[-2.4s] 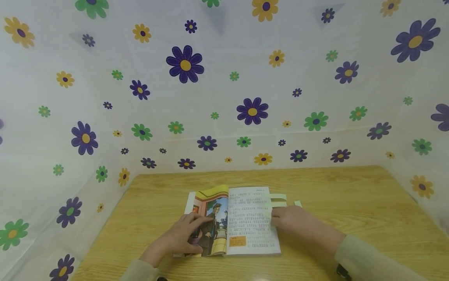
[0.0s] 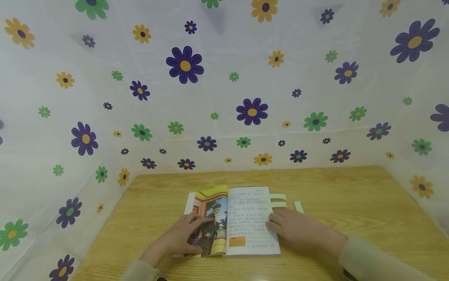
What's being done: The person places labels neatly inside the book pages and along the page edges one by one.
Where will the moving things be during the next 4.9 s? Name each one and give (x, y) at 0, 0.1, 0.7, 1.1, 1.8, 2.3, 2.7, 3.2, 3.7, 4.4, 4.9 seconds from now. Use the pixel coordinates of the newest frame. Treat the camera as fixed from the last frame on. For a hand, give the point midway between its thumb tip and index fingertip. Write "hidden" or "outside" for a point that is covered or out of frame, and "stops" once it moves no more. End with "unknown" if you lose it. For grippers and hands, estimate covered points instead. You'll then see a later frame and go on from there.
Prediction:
right hand: (260, 223) (259, 223) (259, 224) (261, 226) (265, 228) (268, 228) stops

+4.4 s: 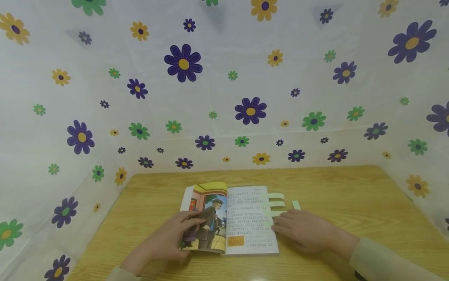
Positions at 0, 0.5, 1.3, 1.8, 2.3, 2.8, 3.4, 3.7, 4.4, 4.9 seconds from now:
yellow illustrated paperback book: (228, 219) (229, 219) (232, 218) (236, 217) (241, 217) (245, 216) stops
left hand: (194, 230) (193, 229) (205, 226) (212, 228) (221, 229) (231, 231) (242, 233) (246, 234) (250, 236) (255, 235)
right hand: (268, 226) (268, 226) (266, 217) (262, 210) (259, 207) (257, 203) (252, 195) (250, 192) (252, 194) (257, 196)

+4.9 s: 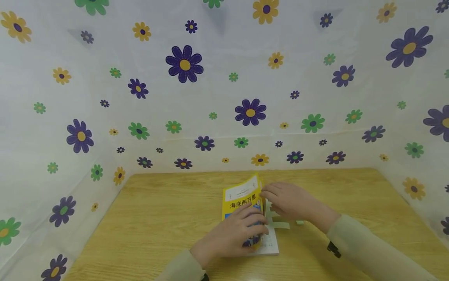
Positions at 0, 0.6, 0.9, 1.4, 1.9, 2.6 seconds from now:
left hand: (254, 235) (262, 237) (259, 238) (257, 242) (257, 242) (246, 244)
right hand: (256, 197) (261, 202) (263, 205) (263, 208) (262, 210) (263, 211)

